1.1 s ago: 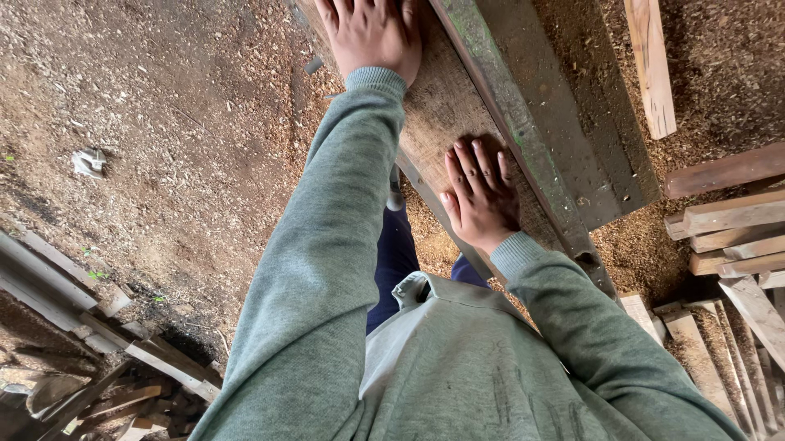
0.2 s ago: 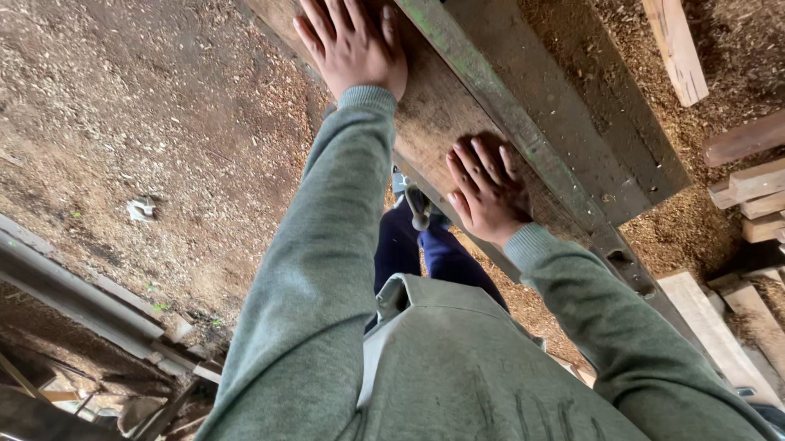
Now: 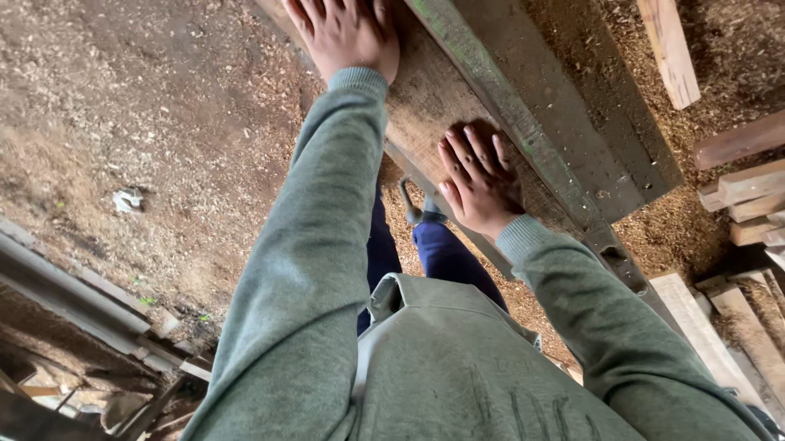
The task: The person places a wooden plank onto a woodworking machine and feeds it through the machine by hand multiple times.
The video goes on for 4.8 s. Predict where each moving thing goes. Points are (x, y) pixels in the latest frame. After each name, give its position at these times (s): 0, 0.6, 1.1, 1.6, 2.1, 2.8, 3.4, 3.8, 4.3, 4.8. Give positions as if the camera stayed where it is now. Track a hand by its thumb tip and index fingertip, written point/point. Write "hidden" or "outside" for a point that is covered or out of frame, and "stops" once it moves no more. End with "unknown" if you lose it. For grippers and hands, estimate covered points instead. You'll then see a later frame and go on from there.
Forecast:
wide brown wooden plank: (426, 96) (425, 96) (428, 98) (426, 96) (426, 96) (413, 108) (408, 121) (407, 113) (407, 108) (401, 104)
left hand: outside outside (357, 6)/outside (357, 14)/outside (355, 3)/outside outside (371, 1)/outside outside outside outside
right hand: (441, 185)/(444, 146) (441, 186)/(444, 148) (441, 186)/(443, 148) (441, 185)/(443, 147) (440, 188)/(443, 147) (434, 189)/(439, 150) (435, 199)/(439, 161) (433, 192)/(436, 154) (430, 187)/(433, 148) (431, 182)/(433, 144)

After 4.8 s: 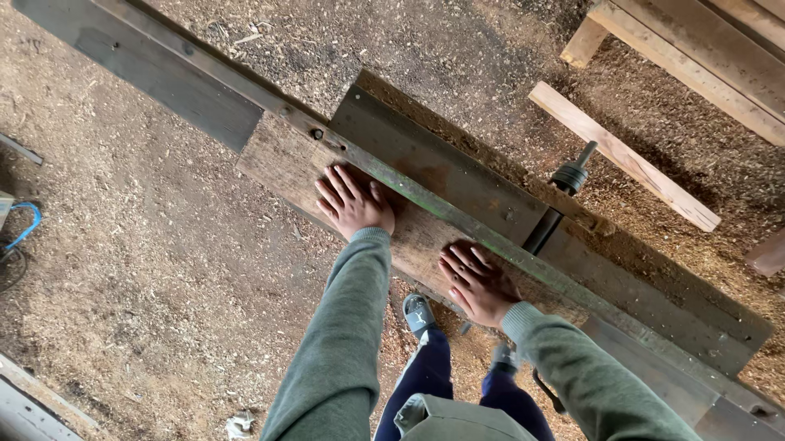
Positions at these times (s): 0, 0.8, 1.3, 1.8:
wide brown wooden plank: (412, 239) (412, 236) (403, 231) (382, 225)
left hand: (374, 183)/(337, 166) (373, 175)/(334, 158) (361, 168)/(322, 151) (324, 210)/(318, 223)
right hand: (448, 290)/(443, 261) (449, 288)/(442, 258) (440, 286)/(433, 255) (428, 281)/(419, 250)

